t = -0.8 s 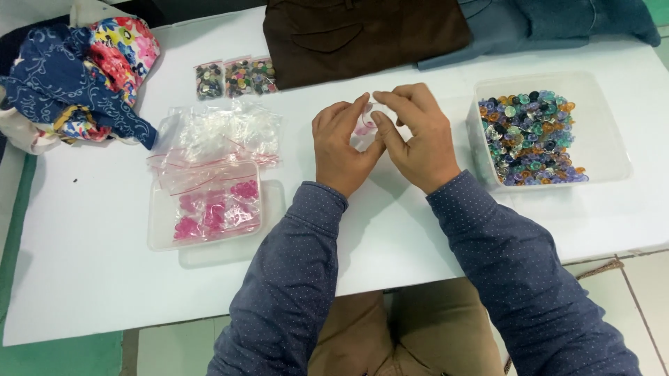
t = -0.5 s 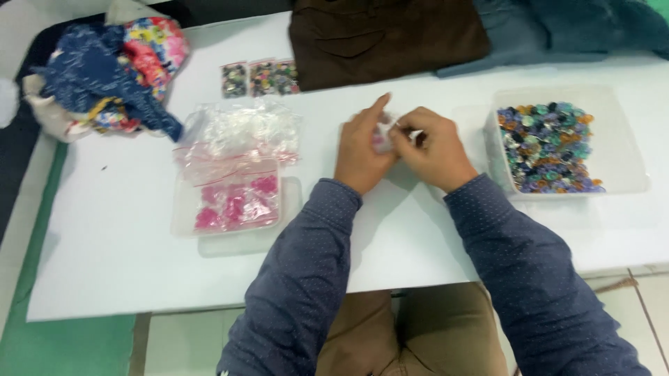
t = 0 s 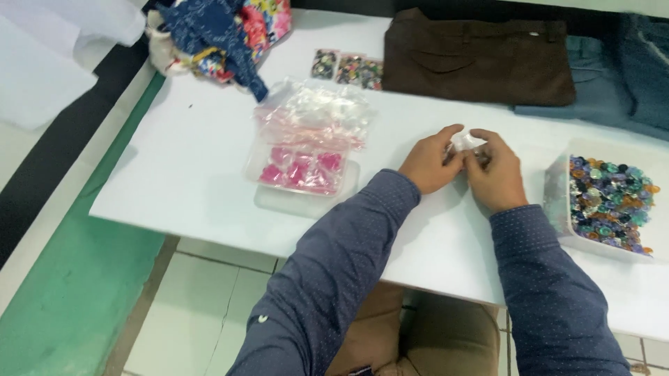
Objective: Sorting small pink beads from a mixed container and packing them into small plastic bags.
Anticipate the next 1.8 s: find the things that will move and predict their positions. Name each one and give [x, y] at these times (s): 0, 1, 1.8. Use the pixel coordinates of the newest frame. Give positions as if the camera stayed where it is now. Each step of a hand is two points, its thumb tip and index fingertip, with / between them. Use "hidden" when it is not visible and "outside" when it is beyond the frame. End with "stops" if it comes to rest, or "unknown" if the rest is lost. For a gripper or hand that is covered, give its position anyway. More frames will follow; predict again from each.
small clear bag of pink beads: [466, 145] [419, 184] [290, 151]
left hand: [460, 159]/[464, 127] [416, 176]/[421, 174] [279, 163]/[288, 157]
right hand: [470, 154]/[471, 132] [399, 195]/[402, 186] [311, 147]/[295, 142]

